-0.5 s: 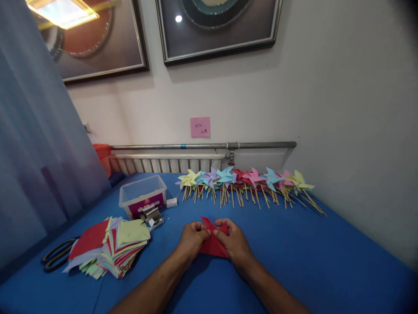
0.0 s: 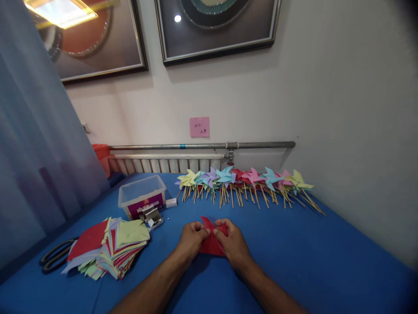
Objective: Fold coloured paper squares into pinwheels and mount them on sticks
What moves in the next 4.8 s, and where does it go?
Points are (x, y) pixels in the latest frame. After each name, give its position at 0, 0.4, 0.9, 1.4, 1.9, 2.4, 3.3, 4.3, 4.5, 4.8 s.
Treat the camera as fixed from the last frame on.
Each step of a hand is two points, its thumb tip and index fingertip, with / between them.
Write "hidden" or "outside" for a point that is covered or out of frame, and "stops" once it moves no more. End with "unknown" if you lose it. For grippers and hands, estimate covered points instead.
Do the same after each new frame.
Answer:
red paper pinwheel: (212, 237) (211, 237) (211, 237) (206, 229) (205, 229) (209, 232) (210, 234) (203, 229) (204, 227) (206, 227)
left hand: (213, 229)/(204, 233) (213, 230)/(204, 233) (213, 231)/(204, 232) (205, 223)/(199, 225) (206, 223)/(199, 226) (209, 228)/(202, 231) (212, 228)/(203, 232) (204, 223)/(202, 225) (205, 225)/(202, 228) (207, 227)/(206, 227)
right hand: (214, 229)/(214, 224) (213, 228)/(214, 223) (212, 230)/(214, 223) (213, 226)/(209, 223) (212, 227)/(209, 220) (209, 226)/(212, 221) (212, 229)/(214, 220) (211, 244)/(205, 228) (210, 236)/(207, 238) (213, 229)/(212, 236)

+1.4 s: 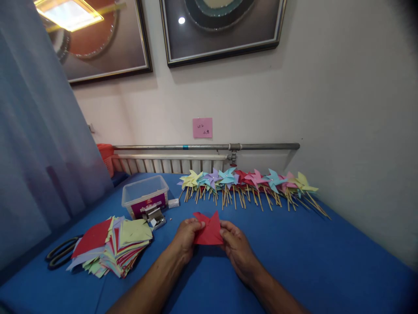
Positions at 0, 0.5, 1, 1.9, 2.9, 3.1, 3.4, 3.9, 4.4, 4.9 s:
left hand: (208, 224)/(201, 226) (209, 224)/(202, 227) (212, 229)/(204, 232) (215, 229)/(205, 233) (207, 224)/(205, 226) (208, 226)/(205, 229) (210, 228)/(208, 228) stops
right hand: (216, 227)/(211, 224) (215, 228)/(212, 221) (212, 228)/(214, 223) (214, 231)/(216, 222) (214, 245)/(208, 229) (212, 237)/(209, 239) (216, 231)/(215, 237) (218, 233)/(218, 240) (216, 236)/(215, 242) (216, 226)/(219, 224)

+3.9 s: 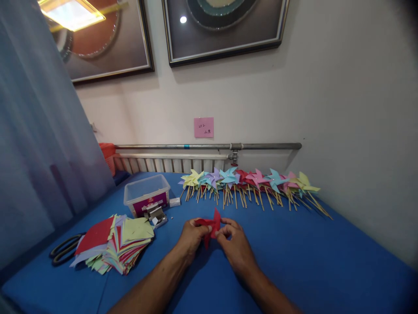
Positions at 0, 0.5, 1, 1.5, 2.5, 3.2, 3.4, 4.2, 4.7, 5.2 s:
red paper pinwheel: (212, 227) (212, 227) (212, 228) (215, 235) (215, 230) (218, 229) stops
left hand: (215, 228)/(209, 228) (214, 228)/(210, 228) (214, 227)/(211, 228) (217, 234)/(214, 235) (194, 221)/(196, 223) (171, 214)/(171, 218) (178, 219)/(177, 223) (181, 222)/(182, 224) (180, 222)/(180, 225) (184, 225)/(185, 228)
right hand: (219, 232)/(219, 239) (217, 234)/(216, 241) (217, 225)/(220, 223) (213, 232)/(218, 226) (214, 228)/(214, 230) (217, 226)/(217, 229) stops

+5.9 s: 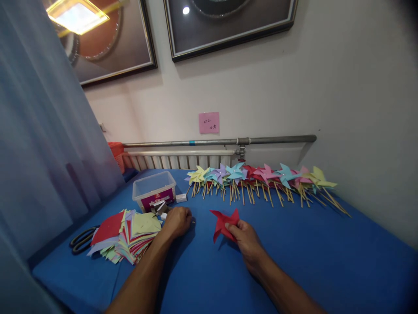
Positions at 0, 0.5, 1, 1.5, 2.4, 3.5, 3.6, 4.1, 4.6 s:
small metal pin: (193, 222) (197, 222) (200, 221) (204, 221) (220, 225) stops
left hand: (188, 216)/(190, 219) (192, 220)/(192, 224) (192, 218)/(192, 220) (202, 222)/(205, 225) (215, 224)/(218, 227) (216, 225)/(216, 228) (216, 225)/(216, 228) (215, 225)/(215, 229) (217, 219)/(212, 221)
right hand: (224, 222)/(225, 225) (223, 222)/(224, 225) (224, 222)/(224, 225) (224, 220)/(225, 221) (218, 220)/(218, 219) (217, 222)/(216, 221) (217, 222)/(216, 222) (218, 223)/(218, 225) (219, 220)/(218, 219)

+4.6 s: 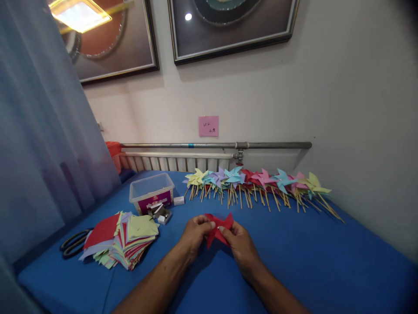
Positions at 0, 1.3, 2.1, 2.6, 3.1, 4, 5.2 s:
wooden stick: hidden hidden hidden hidden hidden (203, 210) (214, 229)
left hand: (216, 223)/(211, 225) (218, 224)/(211, 230) (165, 182)/(167, 184) unknown

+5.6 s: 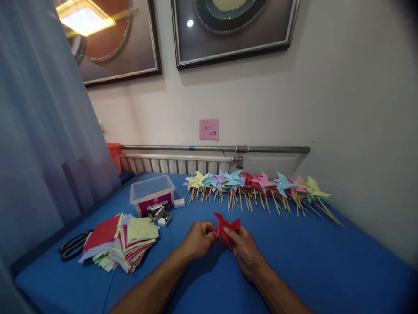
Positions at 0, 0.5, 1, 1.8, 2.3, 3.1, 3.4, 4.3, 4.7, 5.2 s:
red paper pinwheel: (226, 229) (226, 229) (225, 229) (225, 229) (225, 229) (225, 229) (216, 219) (213, 216) (211, 214) (223, 223)
wooden stick: (216, 231) (215, 231) (215, 232) hidden hidden hidden (211, 226) (207, 222) (205, 221) hidden
left hand: (217, 233)/(215, 238) (216, 233)/(214, 238) (215, 234)/(214, 238) (213, 235)/(215, 240) (214, 235)/(216, 240) (215, 236)/(216, 241) (210, 229)/(211, 233) (213, 219)/(208, 228) (209, 219)/(207, 227) (222, 229)/(215, 233)
right hand: (223, 225)/(224, 225) (222, 226)/(224, 225) (221, 226)/(224, 225) (222, 226)/(223, 226) (222, 227)/(224, 226) (222, 226)/(224, 223) (229, 221)/(231, 222) (226, 223)/(231, 222) (225, 223)/(231, 221) (235, 214)/(233, 215)

